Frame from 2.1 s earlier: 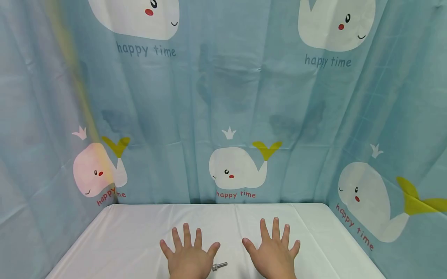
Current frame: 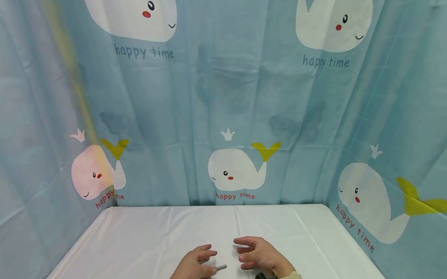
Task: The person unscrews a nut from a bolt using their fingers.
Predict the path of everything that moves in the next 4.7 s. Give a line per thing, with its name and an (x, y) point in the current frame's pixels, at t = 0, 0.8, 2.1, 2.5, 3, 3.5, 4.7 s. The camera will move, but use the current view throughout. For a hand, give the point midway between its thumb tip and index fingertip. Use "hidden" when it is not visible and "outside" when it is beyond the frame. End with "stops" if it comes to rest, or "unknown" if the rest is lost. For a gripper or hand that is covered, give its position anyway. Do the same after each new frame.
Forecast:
silver metal bolt: (220, 267) (220, 267) (219, 266) (219, 265) (221, 253) (226, 238) (228, 233)
small silver nut: hidden hidden hidden hidden (219, 253) (223, 238) (225, 234)
left hand: (212, 265) (212, 267) (210, 267) (211, 265) (213, 256) (219, 242) (219, 237)
right hand: (233, 253) (222, 259) (216, 269) (217, 269) (220, 257) (226, 240) (227, 234)

